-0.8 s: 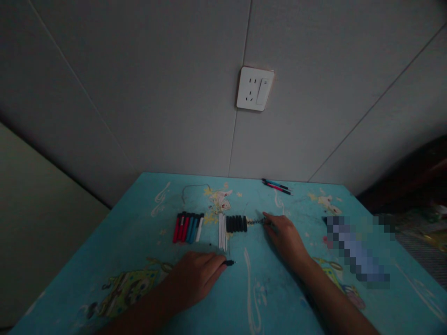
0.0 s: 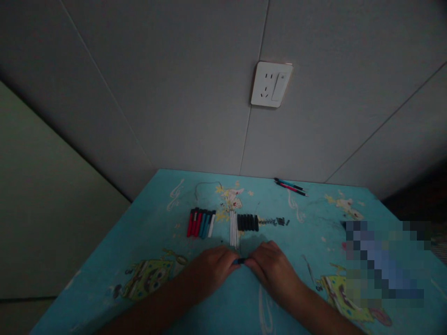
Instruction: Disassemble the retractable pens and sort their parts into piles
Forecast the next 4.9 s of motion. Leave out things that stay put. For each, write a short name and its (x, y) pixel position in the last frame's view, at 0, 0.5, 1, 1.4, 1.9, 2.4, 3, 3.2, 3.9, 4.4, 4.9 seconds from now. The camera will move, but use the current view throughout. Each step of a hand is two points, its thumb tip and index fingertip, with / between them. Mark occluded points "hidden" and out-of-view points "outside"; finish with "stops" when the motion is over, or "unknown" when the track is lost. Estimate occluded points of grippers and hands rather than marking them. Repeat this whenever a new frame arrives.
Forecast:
black pen grip: (244, 261) (243, 258) (245, 262) (260, 244) (269, 236) (266, 227) (254, 204) stops
white ink refill: hidden hidden hidden (242, 247) (236, 243) (238, 250) (240, 254) (239, 250) (233, 241) (243, 246) (238, 239)
left hand: (238, 266)/(237, 263) (237, 265)/(238, 261) (236, 267)/(239, 264) (224, 255)/(234, 249) (225, 248)/(230, 246) (229, 255)/(233, 254) (229, 257)/(238, 255) (228, 255)/(233, 256) (225, 246)/(230, 246) (227, 251)/(233, 250) (224, 246)/(228, 243)
right hand: (246, 263)/(250, 267) (246, 265)/(245, 260) (245, 269)/(243, 261) (259, 252)/(256, 246) (268, 240)/(265, 234) (269, 235)/(266, 227) (255, 207)/(251, 205) (255, 207)/(254, 209) (256, 207)/(251, 202) (263, 242)/(258, 242) (296, 225)/(294, 219)

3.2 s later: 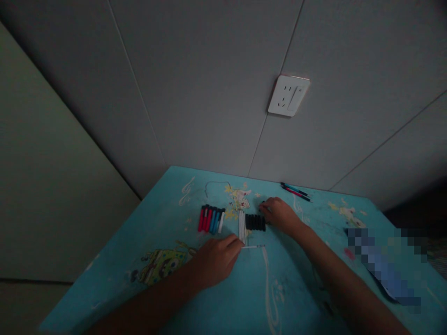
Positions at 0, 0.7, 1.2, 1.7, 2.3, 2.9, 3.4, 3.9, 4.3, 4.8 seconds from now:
white ink refill: (251, 247) (244, 238) (253, 243) (246, 237) (253, 248) (264, 253) (234, 224) stops
left hand: (238, 251)/(241, 254) (235, 244)/(238, 244) (237, 248)/(241, 248) (233, 243)/(237, 241) (237, 253)/(244, 249) (243, 276)/(254, 274) (229, 246)/(238, 242) (235, 244)/(242, 238) (244, 270)/(252, 268) (239, 256)/(244, 253)
right hand: (263, 209)/(261, 211) (265, 208)/(259, 204) (272, 241)/(266, 242) (301, 229)/(299, 223) (270, 252)/(265, 245) (281, 242)/(275, 235) (282, 241)/(274, 235) (277, 246)/(269, 241) (251, 277)/(245, 263) (262, 260)/(256, 259)

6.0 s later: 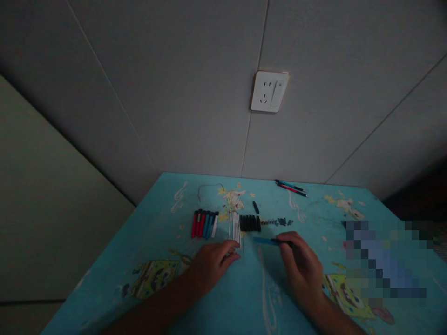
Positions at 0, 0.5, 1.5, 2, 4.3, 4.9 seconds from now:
blue pen barrel: (266, 241) (268, 231) (220, 224) stops
red pen barrel: (291, 190) (291, 190) (291, 190) (291, 190) (294, 190) (245, 253)
black pen grip: (302, 194) (302, 194) (302, 194) (302, 194) (303, 193) (257, 248)
left hand: (237, 258)/(239, 250) (240, 265)/(237, 256) (232, 245)/(231, 242) (227, 241)/(227, 230) (228, 247)/(235, 247) (235, 259)/(239, 249)
right hand: (278, 249)/(272, 242) (278, 230)/(280, 220) (232, 237)/(231, 243) (238, 210)/(238, 213) (305, 197)/(306, 190) (264, 249)/(257, 247)

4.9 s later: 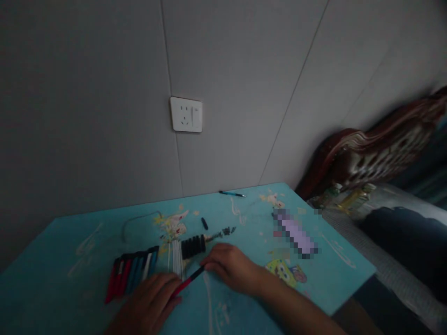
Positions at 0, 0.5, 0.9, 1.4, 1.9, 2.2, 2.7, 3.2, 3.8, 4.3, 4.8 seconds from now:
red pen barrel: (183, 286) (187, 284) (184, 292) (175, 294) (174, 295) (175, 292) (172, 295) (170, 291) (172, 290) (172, 292) (172, 284)
black pen grip: (197, 273) (205, 270) (201, 275) (186, 281) (186, 281) (186, 278) (184, 279) (187, 275) (187, 274) (188, 276) (185, 271)
right hand: (206, 270)/(200, 271) (208, 271)/(212, 282) (210, 277)/(213, 287) (210, 284)/(204, 285) (210, 277)/(211, 288) (211, 278)/(205, 268) (211, 280)/(201, 277) (220, 248)/(226, 254) (220, 242)/(228, 245) (219, 239)/(227, 242) (208, 272)/(202, 261)

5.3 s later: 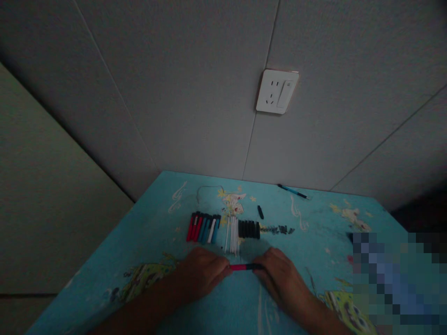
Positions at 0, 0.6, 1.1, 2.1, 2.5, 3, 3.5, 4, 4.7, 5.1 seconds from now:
red pen barrel: (236, 267) (239, 272) (239, 272) (230, 249) (227, 263) (210, 236) (216, 247) (230, 266) (241, 261) (239, 261)
black pen grip: (254, 266) (254, 271) (253, 271) (270, 252) (253, 277) (256, 265) hidden hidden hidden hidden
white ink refill: hidden hidden hidden (257, 246) (241, 270) (235, 251) (232, 262) (235, 268) (235, 235) (237, 235)
left hand: (229, 270)/(222, 274) (231, 274)/(224, 275) (232, 276)/(225, 276) (224, 253)/(225, 250) (232, 262)/(227, 272) (218, 237)/(217, 240) (220, 246)/(215, 255) (225, 263)/(229, 262) (222, 257)/(236, 238) (226, 258)/(241, 239)
right hand: (257, 274)/(252, 267) (251, 279)/(250, 265) (251, 275)/(248, 275) (267, 254)/(261, 257) (251, 280)/(243, 278) (256, 272)/(248, 272) (247, 281)/(241, 282) (244, 282)/(243, 288) (257, 271)/(247, 270) (257, 275)/(245, 266)

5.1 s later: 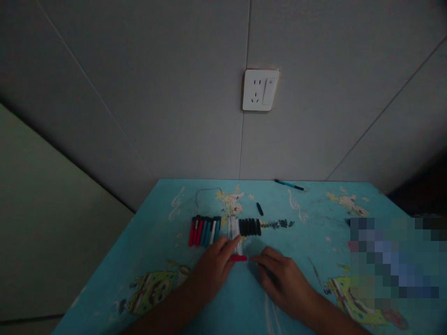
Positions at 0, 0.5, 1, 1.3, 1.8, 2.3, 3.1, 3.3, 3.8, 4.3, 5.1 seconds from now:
red pen barrel: (238, 258) (247, 279) (247, 279) (247, 279) (247, 279) (247, 279) outside (247, 325) (241, 264) (250, 263) (241, 274)
black pen grip: hidden hidden hidden (270, 258) (277, 237) (269, 217) (260, 209) stops
left hand: (230, 257)/(242, 237) (235, 258)/(245, 248) (232, 262)/(247, 255) (231, 262)/(245, 259) (245, 272)/(253, 264) (252, 260)/(256, 250) (258, 299)/(261, 298) (244, 286)/(255, 286) (238, 265)/(242, 258) (240, 266)/(247, 256) (241, 275)/(246, 267)
right hand: (261, 270)/(249, 263) (261, 259)/(254, 253) (258, 264)/(247, 253) (260, 260)/(261, 259) (278, 240)/(272, 234) (269, 220)/(265, 215) (256, 255)/(253, 251) (256, 252)/(255, 258) (295, 220)/(292, 219) (279, 240)/(272, 232) (246, 279)/(243, 275)

